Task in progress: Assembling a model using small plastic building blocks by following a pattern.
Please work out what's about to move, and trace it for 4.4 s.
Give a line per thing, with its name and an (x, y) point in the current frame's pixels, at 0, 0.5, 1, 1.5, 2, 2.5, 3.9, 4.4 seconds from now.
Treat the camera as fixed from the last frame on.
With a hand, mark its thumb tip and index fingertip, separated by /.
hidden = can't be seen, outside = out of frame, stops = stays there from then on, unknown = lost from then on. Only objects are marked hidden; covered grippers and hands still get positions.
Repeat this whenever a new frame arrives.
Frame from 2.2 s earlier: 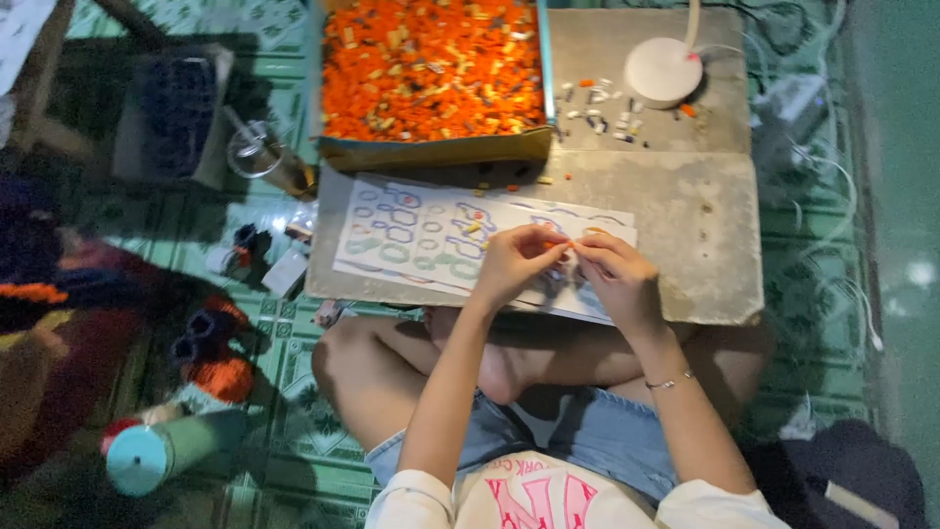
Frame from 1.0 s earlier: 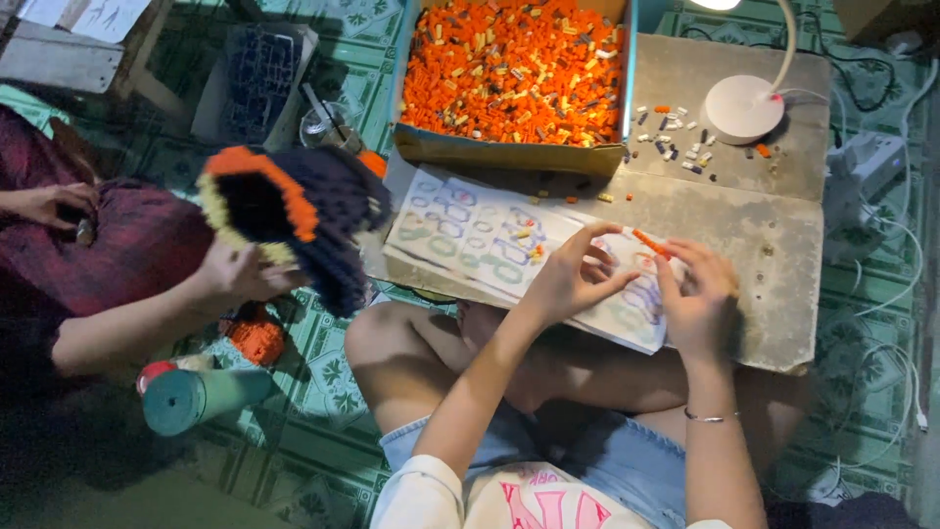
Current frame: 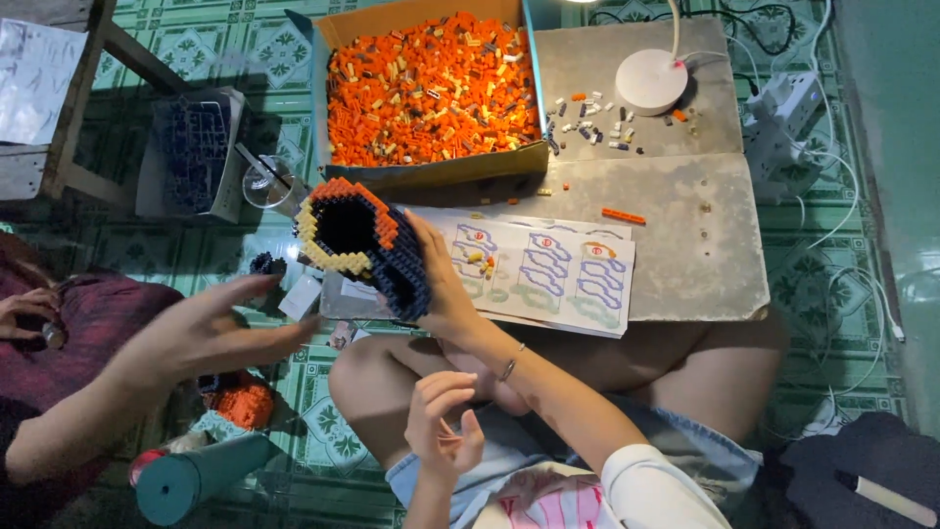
large navy block model: (367, 247) (476, 288) (536, 276) (509, 257) (511, 256) (502, 250) (541, 240) (545, 237)
left hand: (465, 412)/(468, 395) (463, 379)/(437, 350) (556, 313)/(558, 289) (527, 284)/(531, 266) (523, 284)/(527, 269) (524, 275)/(527, 262) (560, 263)/(535, 170) (577, 252)/(555, 164)
right hand: (377, 296)/(406, 218) (485, 338)/(496, 241) (532, 301)/(531, 236) (524, 329)/(535, 290) (587, 292)/(640, 194) (583, 268)/(625, 170) (634, 262)/(623, 255) (634, 259)/(622, 253)

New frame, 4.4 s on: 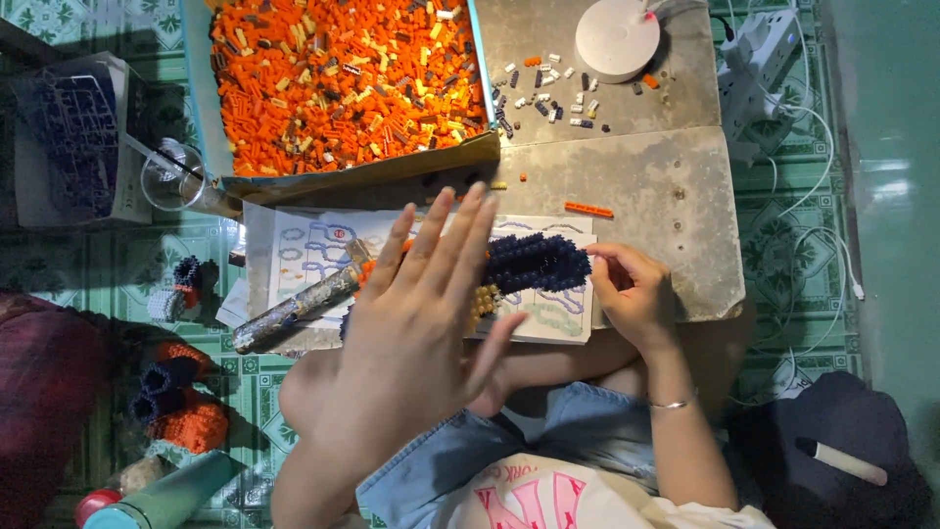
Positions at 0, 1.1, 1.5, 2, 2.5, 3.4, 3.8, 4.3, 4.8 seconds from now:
large navy block model: (492, 272) (448, 267) (428, 237) (418, 227) (413, 221) (441, 243) (428, 237) (442, 269) (475, 324)
left hand: (529, 312)/(493, 201) (436, 330)/(357, 238) (415, 283)/(329, 190) (406, 264)/(313, 177) (399, 268)/(317, 179) (474, 300)/(427, 255) (500, 255)/(497, 227) (516, 295)/(530, 269) (500, 359)/(476, 256)
right hand: (599, 263)/(585, 256) (602, 263)/(587, 259) (604, 263)/(587, 259) (605, 266)/(589, 262) (599, 262)/(585, 256) (437, 322)/(452, 233) (441, 323)/(457, 247) (468, 349)/(474, 268) (654, 255)/(665, 226)

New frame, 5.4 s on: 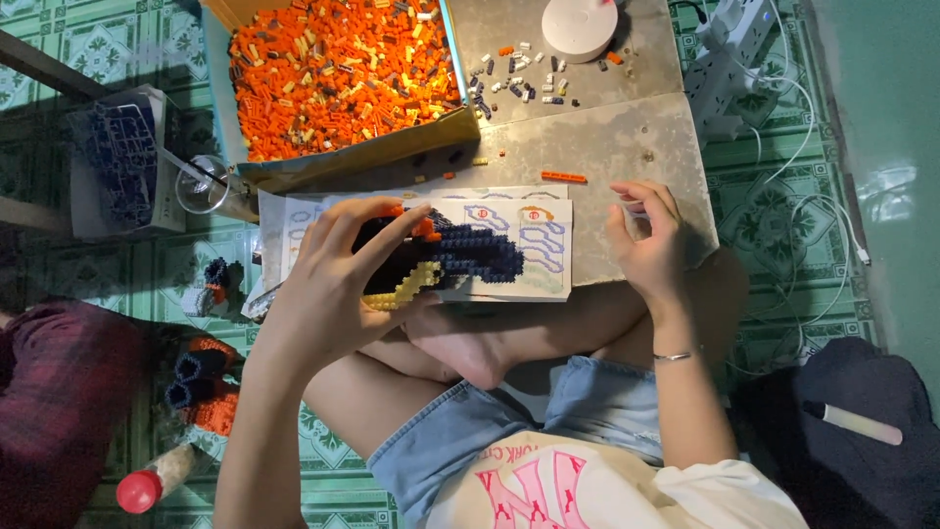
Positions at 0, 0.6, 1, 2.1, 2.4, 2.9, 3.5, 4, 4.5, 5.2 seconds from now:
large navy block model: (433, 257) (427, 268) (416, 263) (411, 256) (412, 257) (407, 258) (403, 258) (399, 263) (532, 189) (658, 72)
orange and yellow block ring: hidden hidden hidden hidden hidden hidden hidden (307, 308) (105, 391) (419, 256)
small navy block loop: hidden hidden hidden hidden hidden hidden hidden hidden (204, 296) (507, 204)
left hand: (428, 297)/(424, 209) (409, 254)/(418, 209) (424, 250)/(436, 218) (423, 247)/(427, 214) (364, 239)/(364, 217) (361, 234)/(360, 214) (354, 246)/(342, 233) (327, 247)/(341, 224) (34, 396)/(64, 382) (412, 222)/(425, 215)
right hand: (618, 208)/(613, 188) (447, 296)/(467, 220) (436, 281)/(449, 216) (437, 279)/(439, 216) (434, 278)/(439, 215) (434, 276)/(437, 215) (436, 274)/(435, 213) (401, 320)/(411, 189) (497, 254)/(533, 177) (608, 128)/(686, 77)

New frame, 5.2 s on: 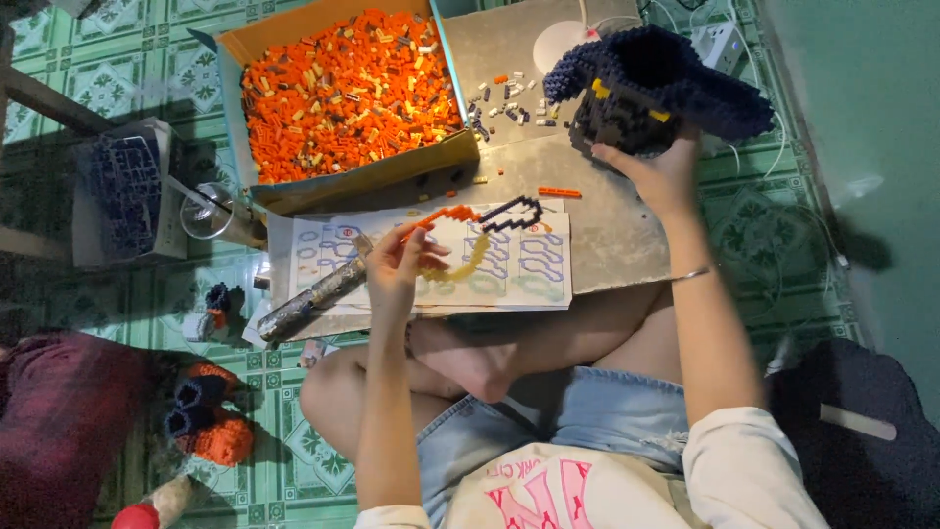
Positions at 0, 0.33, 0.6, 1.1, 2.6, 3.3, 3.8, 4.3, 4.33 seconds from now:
orange and yellow block ring: (448, 244) (462, 252) (467, 254) (468, 257) (476, 267) (432, 265) stops
small navy block loop: (510, 215) (523, 223) (523, 236) (535, 251) (542, 247) (532, 245) stops
left hand: (420, 233)/(431, 227) (434, 241)/(445, 234) (443, 244)/(452, 234) (459, 241)/(445, 209) (506, 247)/(503, 248) (500, 217)/(501, 205) (527, 222)/(523, 214) (504, 216)/(505, 208) (504, 216)/(505, 209)
right hand: (600, 142)/(668, 95) (577, 225)/(557, 207) (531, 231)/(520, 226) (510, 252)/(508, 247) (515, 257)/(516, 249) (534, 223)/(530, 210) (532, 221)/(526, 212) (516, 216)/(513, 207) (517, 216)/(514, 208)

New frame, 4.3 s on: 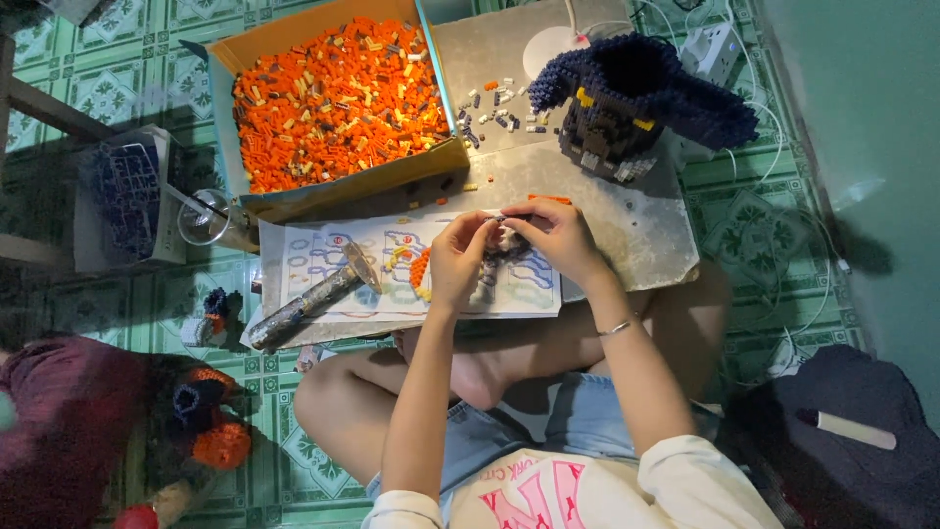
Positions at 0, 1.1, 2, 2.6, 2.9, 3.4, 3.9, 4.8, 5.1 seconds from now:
orange and yellow block ring: (419, 272) (419, 272) (419, 272) (419, 272) (419, 272) (419, 272) (419, 272) (456, 259) (449, 258)
small navy and white block piece: (499, 216) (513, 203) (495, 215) (498, 210) (498, 217) (501, 221) (499, 211) hidden hidden
left hand: (492, 222)/(493, 215) (481, 222)/(482, 215) (491, 225)/(490, 212) (486, 222)/(486, 209) (497, 230)/(494, 203) (496, 228)/(495, 219) (488, 224)/(487, 214) (476, 266)/(473, 251) (474, 270)/(462, 257)
right hand: (504, 223)/(501, 214) (518, 209)/(509, 197) (504, 224)/(500, 213) (510, 215)/(506, 208) (510, 224)/(506, 212) (508, 226)/(505, 215) (520, 209)/(515, 198) (505, 259)/(520, 231) (473, 257)/(484, 243)

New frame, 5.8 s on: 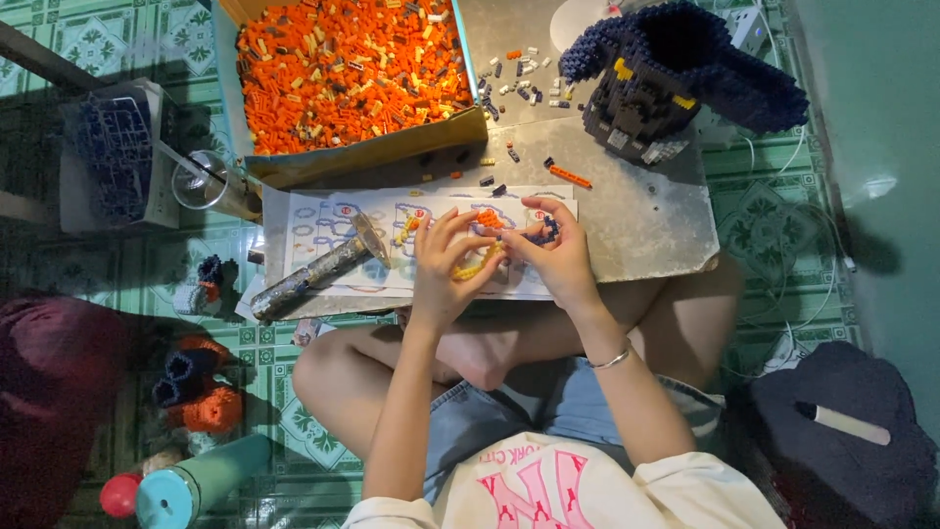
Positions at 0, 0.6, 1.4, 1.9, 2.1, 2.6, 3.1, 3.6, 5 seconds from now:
orange and yellow block ring: (479, 242) (481, 243) (432, 218) stops
small navy block loop: (535, 229) (534, 233) (542, 209) (544, 205) (543, 205) (543, 204) (543, 197) (536, 208) (536, 204)
left hand: (505, 261)/(495, 243) (506, 261)/(495, 246) (512, 214)/(515, 204) (510, 215)/(515, 203) (510, 215)/(515, 205) (511, 213)/(514, 202) (500, 212)/(502, 182) (510, 210)/(513, 201) (514, 217)/(515, 203)
right hand: (502, 235)/(522, 201) (503, 238)/(519, 213) (517, 219)/(528, 193) (522, 215)/(538, 193) (521, 215)/(539, 193) (525, 213)/(536, 193) (533, 201)/(535, 192) (519, 216)/(525, 198) (523, 215)/(524, 201)

